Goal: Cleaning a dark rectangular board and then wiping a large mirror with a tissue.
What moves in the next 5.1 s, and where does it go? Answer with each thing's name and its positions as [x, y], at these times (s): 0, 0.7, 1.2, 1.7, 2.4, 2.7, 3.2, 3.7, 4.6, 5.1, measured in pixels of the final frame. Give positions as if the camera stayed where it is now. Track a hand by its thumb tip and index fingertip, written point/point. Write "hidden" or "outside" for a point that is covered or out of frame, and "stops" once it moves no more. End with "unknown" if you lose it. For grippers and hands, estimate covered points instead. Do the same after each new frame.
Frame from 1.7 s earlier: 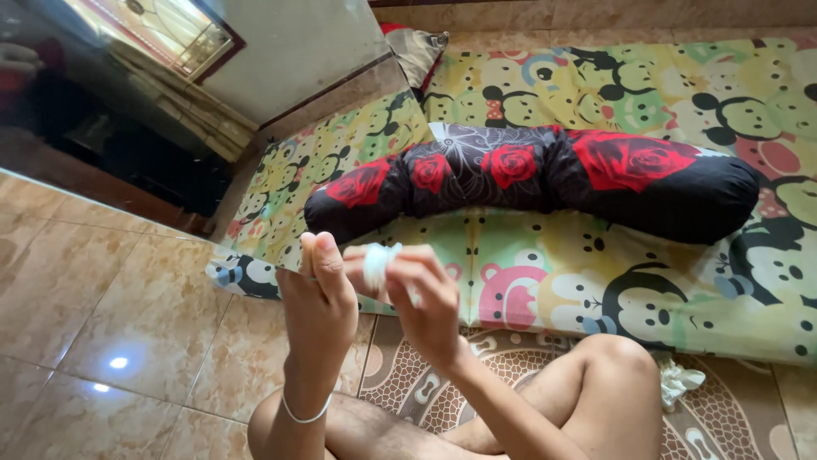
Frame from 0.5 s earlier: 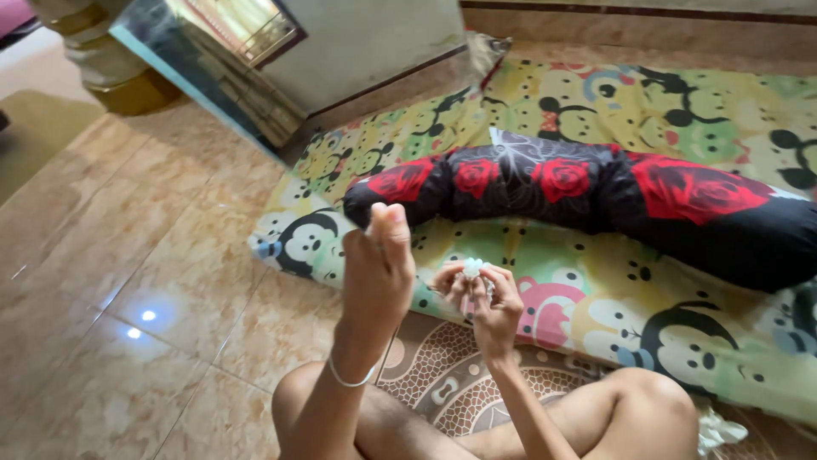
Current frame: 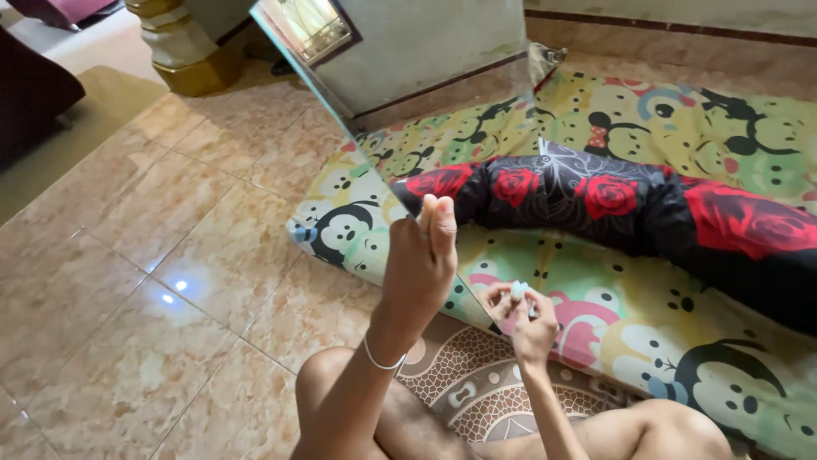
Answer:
large frameless mirror: [431, 115] [386, 115] [397, 122] [397, 112] [391, 103] [420, 102] [398, 105] [409, 110] [401, 116] [392, 117]
crumpled white tissue: [521, 291] [530, 319] [521, 283] [518, 239] [465, 160] [486, 160] [520, 304] [507, 288] [503, 304] [505, 320]
left hand: [450, 206]/[445, 236] [432, 213]/[428, 247] [432, 214]/[424, 250] [441, 215]/[428, 256] [445, 234]/[435, 259] [459, 232]/[444, 264] [445, 234]/[425, 271] [461, 231]/[447, 265] [448, 228]/[437, 258] [439, 226]/[433, 247]
right hand: [520, 295]/[520, 288] [540, 312]/[536, 305] [536, 280]/[528, 270] [517, 249]/[518, 238] [490, 148]/[493, 132] [488, 185]/[493, 173] [519, 309]/[518, 302] [509, 306]/[507, 294] [498, 317]/[503, 300] [492, 332]/[509, 314]

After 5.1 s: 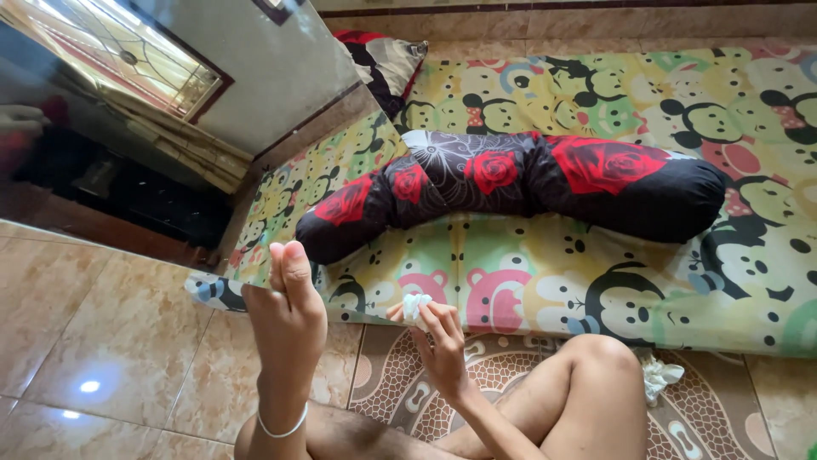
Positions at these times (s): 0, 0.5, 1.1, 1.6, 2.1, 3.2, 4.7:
large frameless mirror: [204, 153] [222, 122] [210, 134] [223, 167] [200, 230] [219, 189] [200, 117]
crumpled white tissue: [417, 309] [409, 306] [432, 293] [417, 298] [451, 281] [418, 283] [346, 169]
left hand: [297, 248]/[304, 269] [324, 235]/[323, 236] [274, 205]/[292, 242] [296, 260]/[299, 280] [213, 258]/[228, 256] [298, 280]/[302, 262] [344, 242]/[340, 248]
right hand: [410, 324]/[417, 302] [408, 327]/[411, 305] [437, 296]/[431, 286] [420, 307]/[416, 297] [458, 284]/[451, 275] [423, 295]/[420, 289] [367, 192]/[356, 173]

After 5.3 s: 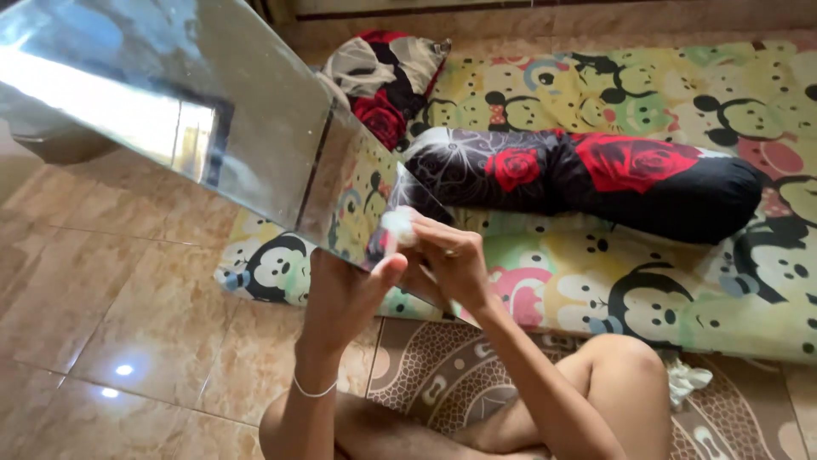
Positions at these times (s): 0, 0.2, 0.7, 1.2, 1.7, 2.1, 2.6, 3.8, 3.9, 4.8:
large frameless mirror: [230, 141] [231, 147] [259, 146] [281, 102] [277, 115] [271, 123] [275, 165] [244, 148] [243, 146] [246, 160]
crumpled white tissue: [400, 226] [375, 261] [462, 266] [453, 271] [469, 296] [426, 254] [436, 288] [397, 280] [399, 279] [404, 279]
left hand: [401, 260]/[388, 229] [400, 265]/[383, 244] [372, 251]/[362, 247] [418, 232]/[395, 223] [435, 253]/[412, 259] [411, 247]/[399, 267] [380, 270]/[369, 291] [364, 252]/[348, 240] [381, 263]/[373, 260] [382, 261]/[382, 261]
right hand: [419, 241]/[412, 227] [397, 276]/[391, 264] [477, 278]/[468, 273] [453, 302]/[461, 268] [480, 308]/[476, 299] [440, 270]/[437, 260] [455, 314]/[448, 292] [407, 307]/[403, 287] [411, 304]/[406, 285] [419, 290]/[414, 282]

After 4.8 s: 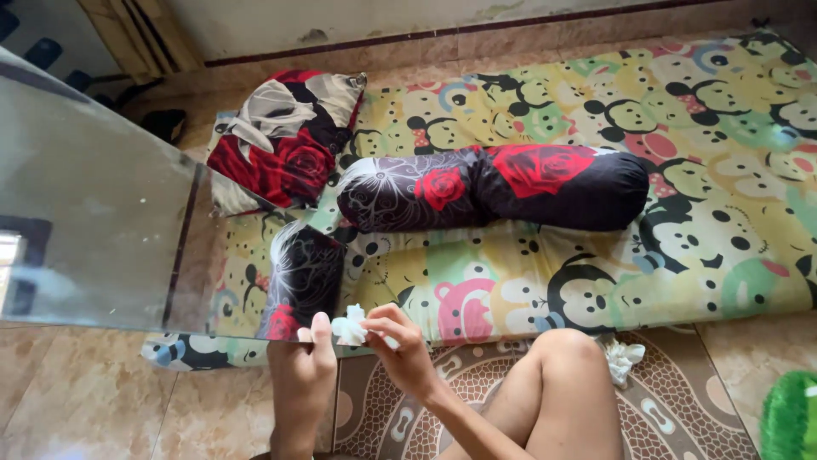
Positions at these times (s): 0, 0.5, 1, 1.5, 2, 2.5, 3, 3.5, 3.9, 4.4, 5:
large frameless mirror: [153, 236] [160, 234] [158, 262] [144, 239] [158, 295] [158, 269] [160, 272] [167, 283] [167, 294] [160, 260] [159, 228]
crumpled white tissue: [350, 326] [384, 327] [381, 330] [304, 311] [363, 330] [322, 332] [377, 333] [295, 352] [340, 358] [358, 348] [377, 343]
left hand: [320, 314]/[321, 314] [354, 330]/[339, 330] [353, 336]/[332, 320] [318, 344]/[311, 338] [287, 359]/[280, 356] [308, 356]/[300, 352] [307, 358]/[294, 360] [296, 363]/[276, 333] [286, 371]/[261, 340] [294, 351]/[285, 357] [305, 332]/[296, 328]
right hand: [368, 334]/[361, 327] [394, 333]/[387, 327] [391, 339]/[384, 331] [329, 323]/[321, 311] [375, 340]/[367, 330] [345, 340]/[337, 330] [388, 341]/[377, 333] [320, 364]/[312, 355] [363, 370]/[353, 362] [369, 370]/[365, 350] [388, 355]/[382, 344]

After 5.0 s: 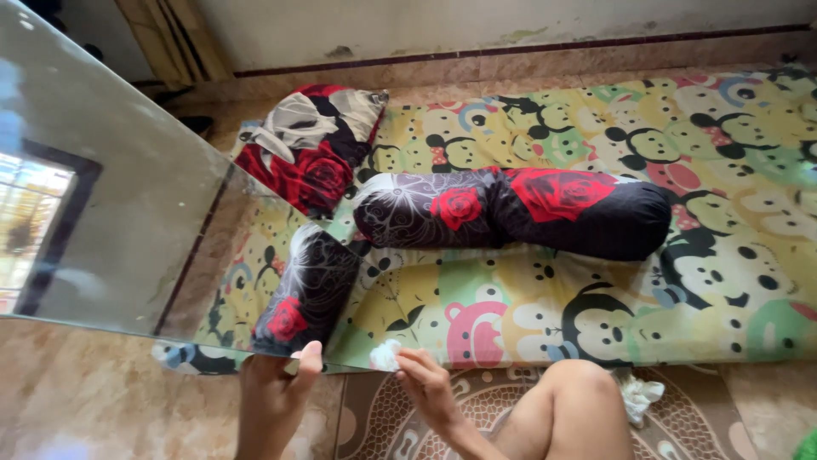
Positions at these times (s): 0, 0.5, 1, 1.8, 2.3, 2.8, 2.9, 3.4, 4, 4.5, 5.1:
large frameless mirror: [179, 236] [143, 197] [154, 272] [165, 262] [168, 267] [171, 274] [171, 275] [149, 248] [125, 267] [122, 280] [199, 271]
crumpled white tissue: [386, 356] [321, 308] [336, 353] [358, 358] [292, 326] [405, 365] [415, 357] [381, 312] [373, 318] [367, 329] [414, 320]
left hand: [316, 346]/[306, 340] [325, 343]/[318, 330] [302, 355]/[292, 350] [297, 359]/[290, 365] unknown
right hand: [396, 369]/[391, 358] [341, 321]/[335, 305] [352, 372]/[350, 360] [374, 374]/[370, 365] [320, 335]/[317, 321] [418, 368]/[410, 363] [429, 359]/[420, 355] [391, 319]/[382, 308] [384, 322]/[377, 317] [376, 340]/[372, 330] [424, 316]/[417, 315]

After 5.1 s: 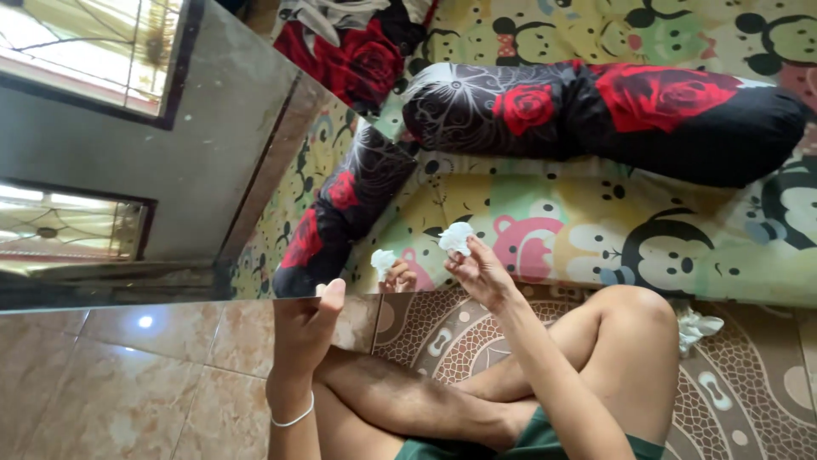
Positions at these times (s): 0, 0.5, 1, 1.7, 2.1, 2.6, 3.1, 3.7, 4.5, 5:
large frameless mirror: [223, 166] [222, 163] [223, 161] [225, 160] [235, 162] [222, 154] [157, 111] [176, 139] [193, 145] [200, 158]
crumpled white tissue: [456, 239] [459, 252] [439, 259] [439, 257] [407, 253] [431, 254] [328, 240] [378, 272] [373, 263] [420, 257]
left hand: [339, 282]/[333, 292] [347, 282]/[335, 297] [354, 280]/[340, 300] [352, 279]/[345, 284] [350, 281]/[342, 289] [375, 284]/[351, 231] [369, 284]/[360, 299] [332, 259]/[334, 279] [340, 255]/[345, 277] [315, 264]/[318, 285]
right hand: [466, 237]/[460, 234] [468, 235]/[457, 236] [443, 252]/[433, 238] [442, 250]/[435, 247] [420, 256]/[415, 244] [441, 257]/[438, 249] [348, 242]/[341, 229] [396, 281]/[391, 268] [388, 277]/[383, 263] [430, 254]/[418, 249]

